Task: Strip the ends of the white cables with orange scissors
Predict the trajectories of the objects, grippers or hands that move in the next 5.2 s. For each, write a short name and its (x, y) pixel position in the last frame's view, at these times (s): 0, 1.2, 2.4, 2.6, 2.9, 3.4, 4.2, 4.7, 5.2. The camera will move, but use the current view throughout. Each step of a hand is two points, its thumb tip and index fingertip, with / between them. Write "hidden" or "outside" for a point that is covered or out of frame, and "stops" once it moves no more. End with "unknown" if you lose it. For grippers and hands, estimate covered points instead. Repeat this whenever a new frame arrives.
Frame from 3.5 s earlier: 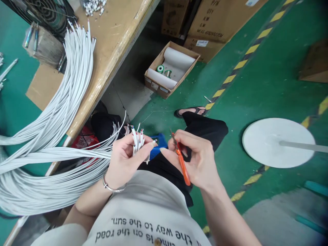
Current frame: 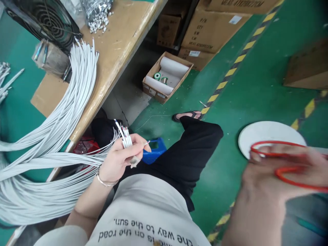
orange-handled scissors: (290, 164) (177, 148) (178, 152) (178, 151) (177, 156) (207, 145) (206, 141) (186, 147) (175, 160)
bunch of white cables: (67, 159) (78, 157) (81, 155) (80, 155) (78, 156) (77, 157) (82, 155) (82, 155) (84, 154)
left hand: (145, 143)/(145, 153) (156, 145)/(154, 153) (165, 154)/(151, 151) (167, 154)/(153, 153) (161, 147)/(157, 151) (154, 141)/(153, 144) (161, 149)/(155, 153) (161, 146)/(157, 152) (157, 145)/(159, 150)
right hand: (285, 138)/(276, 157) (154, 148)/(156, 146) (156, 149)/(156, 145) (157, 147)/(157, 148) (163, 145)/(162, 151) (187, 137)/(187, 141) (178, 132)/(186, 153) (171, 137)/(176, 156) (161, 156)/(178, 164)

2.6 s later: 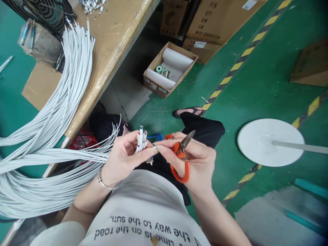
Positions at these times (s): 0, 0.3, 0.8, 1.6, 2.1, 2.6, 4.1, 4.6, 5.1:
orange-handled scissors: (179, 151) (177, 156) (209, 143) (211, 140) (188, 146) (175, 159) (186, 158) (201, 145) (180, 147)
left hand: (167, 154)/(152, 152) (161, 146)/(156, 149) (153, 139)/(153, 142) (160, 147)/(154, 152) (161, 145)/(156, 151) (157, 144)/(158, 148) (157, 143)/(160, 149) (151, 140)/(155, 140) (158, 146)/(155, 149)
right hand: (157, 146)/(156, 147) (162, 144)/(162, 150) (189, 135)/(188, 139) (180, 130)/(187, 153) (172, 134)/(177, 155) (160, 154)/(178, 163) (163, 146)/(187, 161) (176, 137)/(180, 145) (158, 144)/(160, 140)

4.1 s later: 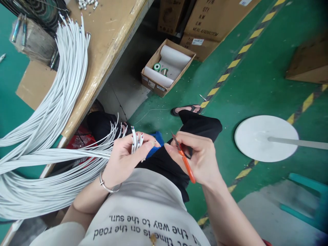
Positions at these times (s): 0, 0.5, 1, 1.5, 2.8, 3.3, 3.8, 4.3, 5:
orange-handled scissors: (183, 156) (198, 143) (177, 145) (208, 134) (197, 153) (217, 146) (189, 148) (178, 152) (170, 160)
bunch of white cables: (72, 154) (67, 154) (71, 154) (72, 154) (78, 152) (72, 153) stops
left hand: (154, 141)/(158, 148) (149, 138)/(153, 139) (155, 145)/(153, 147) (156, 148)/(155, 156) (160, 147)/(153, 151) (152, 143)/(153, 144) (153, 143)/(146, 148) (150, 142)/(148, 150) (150, 143)/(150, 147)
right hand: (161, 144)/(184, 158) (173, 135)/(177, 143) (156, 142)/(157, 138) (173, 130)/(183, 146) (171, 145)/(167, 147) (190, 134)/(186, 145) (164, 141)/(163, 144) (163, 136)/(166, 149) (154, 152)/(176, 163)

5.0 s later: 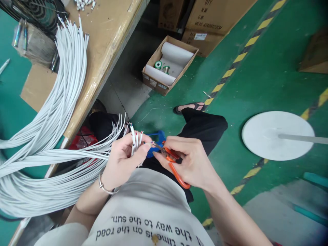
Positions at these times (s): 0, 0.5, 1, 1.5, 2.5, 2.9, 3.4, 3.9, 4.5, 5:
orange-handled scissors: (171, 159) (173, 161) (200, 141) (192, 143) (196, 146) (193, 148) (176, 160) (179, 161) (187, 154) (176, 144)
left hand: (150, 143)/(150, 147) (151, 143)/(152, 147) (147, 140)/(155, 137) (148, 137)/(150, 139) (145, 136)/(152, 139) (149, 138)/(152, 139) (157, 143)/(157, 147) (157, 145)/(158, 149) (156, 142)/(159, 147) (154, 145)/(156, 153)
right hand: (155, 152)/(178, 163) (161, 151)/(184, 160) (175, 132)/(178, 142) (165, 134)/(169, 141) (170, 139)/(183, 150) (166, 143)/(180, 152) (161, 153)/(182, 161) (166, 152)/(191, 162) (167, 142)/(194, 160) (154, 145)/(154, 140)

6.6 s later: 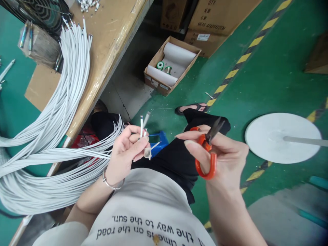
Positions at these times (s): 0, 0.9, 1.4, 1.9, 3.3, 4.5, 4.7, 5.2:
orange-handled scissors: (207, 146) (185, 148) (200, 143) (177, 162) (191, 153) (173, 160) stops
bunch of white cables: (72, 153) (78, 152) (77, 153) (79, 153) (78, 153) stops
left hand: (150, 137)/(149, 137) (163, 153)/(156, 156) (158, 145)/(160, 150) (158, 147)/(160, 150) (157, 145)/(155, 154) (154, 142)/(155, 149) (154, 143)/(155, 148) (155, 142)/(157, 145)
right hand: (177, 140)/(180, 137) (162, 146)/(164, 150) (181, 135)/(184, 149) (163, 156)/(186, 166) (166, 146)/(176, 157) (168, 153)/(187, 168) (169, 153)/(188, 167) (167, 151)/(182, 169)

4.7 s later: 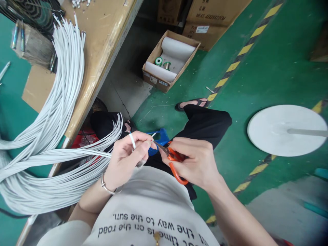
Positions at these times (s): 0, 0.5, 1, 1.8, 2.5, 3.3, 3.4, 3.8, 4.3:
orange-handled scissors: (172, 157) (171, 156) (201, 136) (173, 158) (190, 149) (180, 134) (181, 134) (184, 141) (221, 125)
left hand: (151, 141)/(153, 146) (153, 140)/(155, 143) (143, 141)/(148, 149) (148, 144)/(152, 147) (151, 139)/(154, 142) (155, 150)/(154, 154) (151, 148)/(158, 150) (152, 141)/(164, 134) (156, 143)/(152, 149)
right hand: (168, 150)/(187, 164) (166, 149)/(181, 166) (182, 126)/(192, 146) (164, 151)/(185, 159) (169, 137)/(193, 156) (151, 135)/(156, 135) (152, 137)/(157, 136) (153, 139)/(160, 140) (180, 119)/(192, 139)

